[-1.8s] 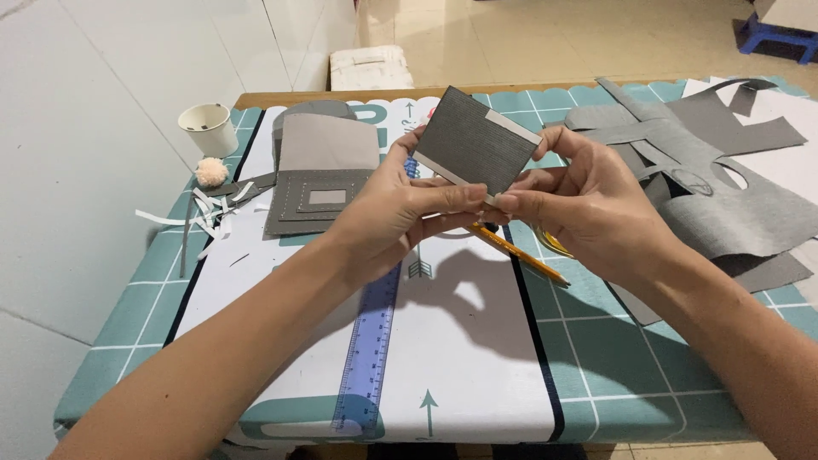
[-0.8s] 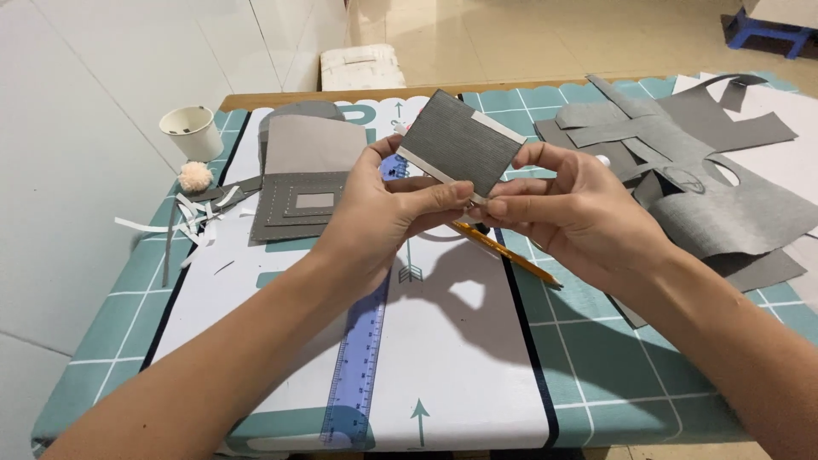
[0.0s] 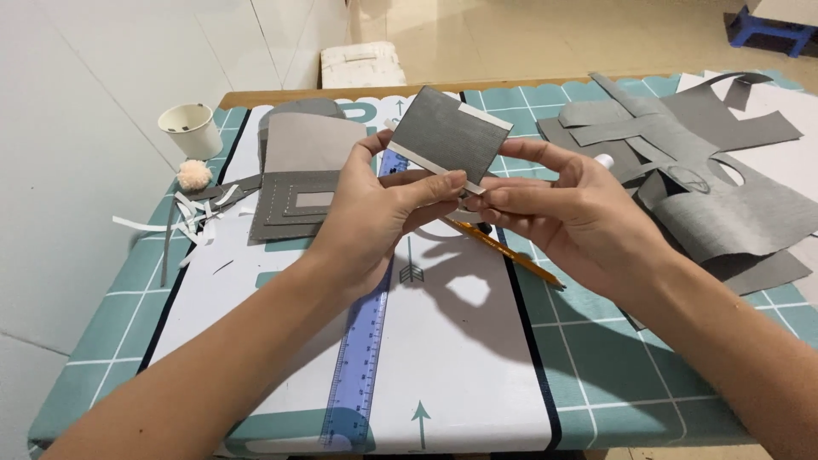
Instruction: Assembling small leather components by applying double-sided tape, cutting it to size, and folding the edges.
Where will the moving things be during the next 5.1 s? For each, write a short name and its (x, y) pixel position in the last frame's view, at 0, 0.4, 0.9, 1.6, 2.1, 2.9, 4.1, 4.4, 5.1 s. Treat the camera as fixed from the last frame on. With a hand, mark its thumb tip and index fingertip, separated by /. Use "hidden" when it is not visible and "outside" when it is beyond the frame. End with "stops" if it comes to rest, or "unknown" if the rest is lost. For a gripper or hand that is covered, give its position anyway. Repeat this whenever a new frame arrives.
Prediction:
small grey leather rectangle: (449, 138) (446, 139) (454, 156) (456, 166) (436, 160) (440, 258) (451, 248) (444, 236) (454, 238)
double-sided tape strip: (390, 124) hidden hidden hidden (199, 40) hidden (421, 105) (402, 103) (439, 103)
white tape backing strip: (424, 164) (428, 169) (437, 196) (361, 162) (310, 140) hidden hidden hidden hidden
left hand: (458, 179)/(401, 135) (461, 181)/(412, 135) (468, 188)/(433, 77) (458, 199)/(463, 96) (242, 135)/(187, 24) (453, 265)/(460, 118) (439, 213)/(428, 112) (436, 187)/(405, 106) (463, 200)/(439, 104)
right hand: (496, 198)/(497, 146) (499, 191)/(501, 146) (491, 196)/(481, 142) (480, 200)/(474, 160) (489, 189)/(477, 149) (479, 211)/(453, 166) (497, 234)/(470, 128) (483, 251)/(469, 135) (482, 192)/(471, 193)

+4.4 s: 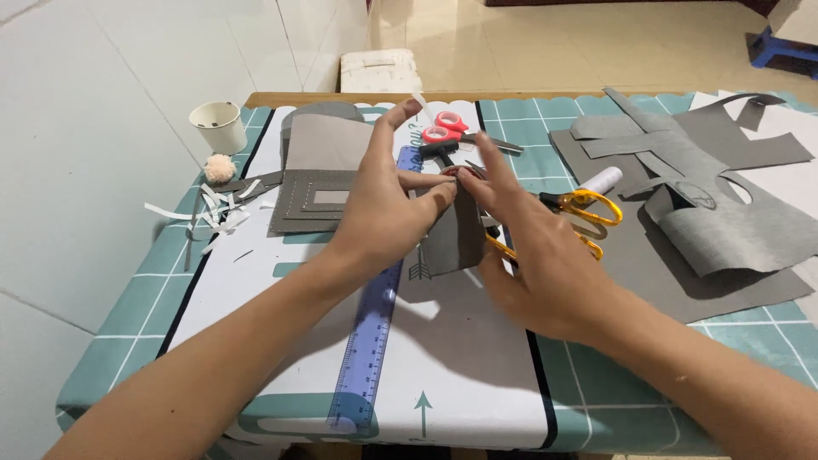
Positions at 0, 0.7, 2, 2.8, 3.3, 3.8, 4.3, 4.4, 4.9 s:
small grey leather rectangle: (454, 233) (463, 235) (453, 230) (437, 240) (442, 277) (442, 292) (467, 236) (472, 240) (507, 252)
double-sided tape strip: (421, 106) (456, 108) (451, 114) (453, 131) (481, 144) (472, 186) (432, 137) (445, 133) (445, 193)
left hand: (449, 186)/(423, 109) (474, 199)/(456, 108) (464, 191)/(449, 107) (459, 193)/(449, 122) (477, 246)/(487, 139) (466, 267)/(469, 202) (449, 210)/(429, 124) (464, 218)/(443, 125) (441, 211)/(452, 185)
right hand: (490, 249)/(482, 138) (492, 193)/(481, 194) (512, 194)/(485, 190) (492, 226)/(475, 197) (477, 235)/(463, 227) (469, 250)/(454, 235) (497, 242)/(510, 207) (478, 247)/(485, 217) (496, 223)/(487, 203)

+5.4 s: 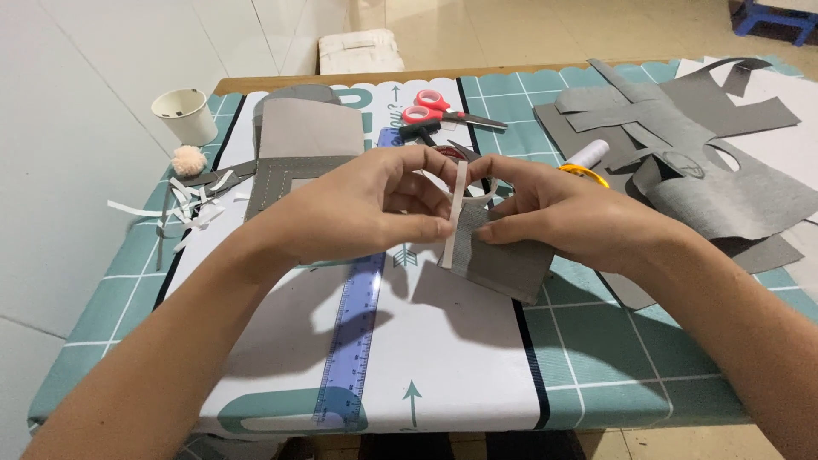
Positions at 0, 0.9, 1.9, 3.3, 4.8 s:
small grey leather rectangle: (501, 256) (506, 260) (506, 258) (502, 252) (482, 221)
double-sided tape strip: (455, 213) (459, 220) (464, 218) (469, 209) (463, 177)
left hand: (453, 231)/(466, 196) (457, 256)/(470, 200) (458, 250)/(470, 198) (452, 253)/(484, 198) (431, 195)/(493, 152)
right hand: (479, 229)/(455, 195) (477, 230)/(457, 196) (480, 230)/(457, 192) (479, 227)/(448, 172) (466, 183)/(443, 168)

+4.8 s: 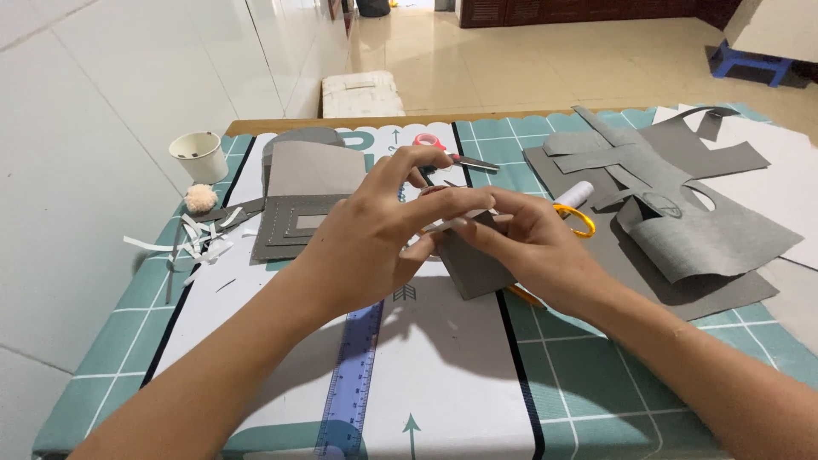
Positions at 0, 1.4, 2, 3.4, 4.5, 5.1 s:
small grey leather rectangle: (476, 261) (469, 230) (478, 235) (478, 241) (464, 262) (464, 260)
double-sided tape strip: (458, 220) (462, 194) (465, 198) (479, 204) (475, 214) (464, 220)
left hand: (428, 236)/(484, 199) (443, 204)/(442, 206) (448, 211)/(457, 199) (454, 212)/(456, 209) (462, 229)/(461, 233) (449, 248)/(473, 214)
right hand: (460, 225)/(439, 211) (486, 187)/(481, 183) (489, 186)/(490, 198) (492, 189)/(489, 198) (466, 216)/(465, 228) (464, 220)/(477, 233)

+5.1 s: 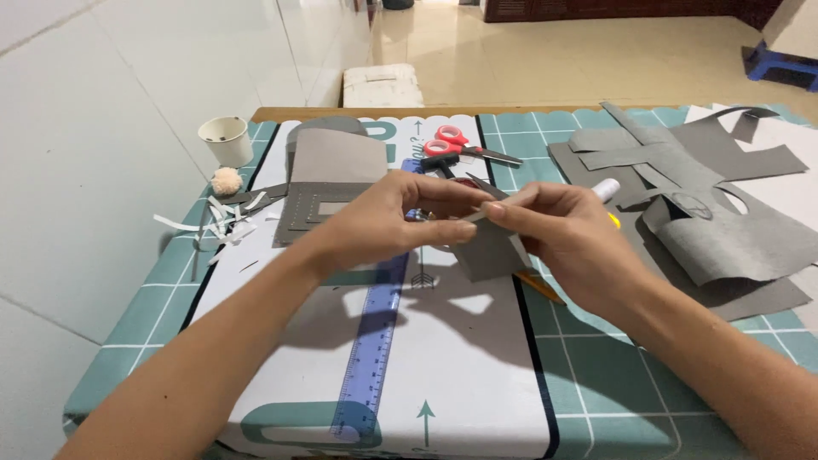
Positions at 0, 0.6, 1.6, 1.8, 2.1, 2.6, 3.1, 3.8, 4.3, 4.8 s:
small grey leather rectangle: (488, 248) (459, 206) (367, 71) (362, 87) (373, 95) (396, 110) (395, 113) (396, 119) (397, 122) (357, 109)
yellow-handled scissors: (611, 220) (540, 218) (540, 179) (540, 163) (475, 207) (475, 212) (474, 211) (478, 208) (481, 209) (512, 231)
double-sided tape strip: (491, 208) (447, 163) hidden hidden hidden hidden hidden hidden hidden hidden
left hand: (476, 234)/(499, 203) (452, 182)/(456, 169) (386, 123)/(390, 86) (387, 119)/(332, 52) (413, 134)/(421, 127) (433, 150)/(440, 143) (435, 156)/(443, 141) (433, 157)/(444, 147) (430, 159)/(439, 152) (397, 131)/(385, 134)
right hand: (490, 208)/(503, 222) (573, 236)/(538, 200) (551, 203)/(548, 182) (527, 168)/(497, 178) (470, 230)/(443, 217) (466, 236)/(441, 208) (464, 239)/(439, 206) (458, 239)/(447, 206) (459, 240)/(454, 195) (532, 257)/(512, 220)

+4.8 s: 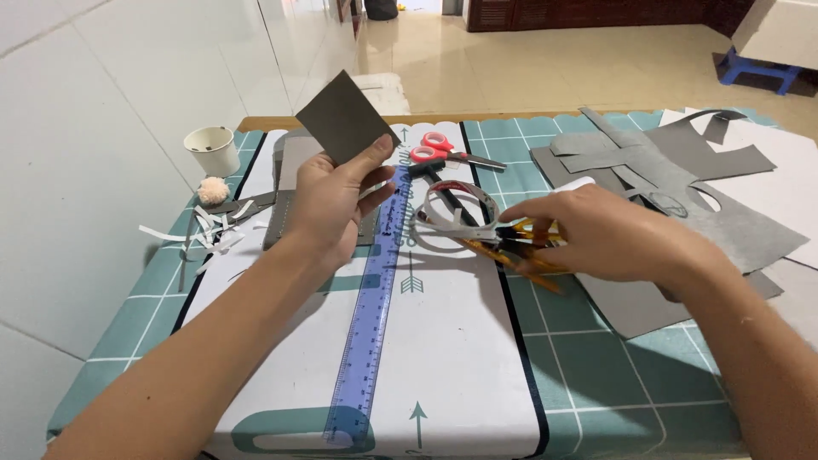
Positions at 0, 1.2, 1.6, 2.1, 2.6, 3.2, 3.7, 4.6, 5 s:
small grey leather rectangle: (346, 120) (448, 196) (460, 196) (462, 213) (463, 198) (479, 155) (492, 180) (505, 180) (472, 199)
yellow-handled scissors: (501, 236) (514, 254) stops
double-sided tape strip: hidden (456, 151) (465, 148) (453, 166) (452, 157) hidden hidden hidden (439, 183)
left hand: (387, 140)/(375, 144) (402, 219)/(457, 132) (415, 222)/(465, 129) (409, 209)/(454, 122) (430, 176)/(441, 162) (448, 189)/(454, 166) (458, 192)/(464, 177) (441, 198)/(448, 185) (444, 176)/(444, 152)
right hand: (522, 261)/(501, 226) (501, 207)/(481, 221) (503, 187)/(479, 167) (493, 195)/(483, 195) (549, 173)/(491, 161) (522, 200)/(454, 166) (536, 167)/(493, 142) (520, 169)/(510, 168) (510, 172)/(489, 174)

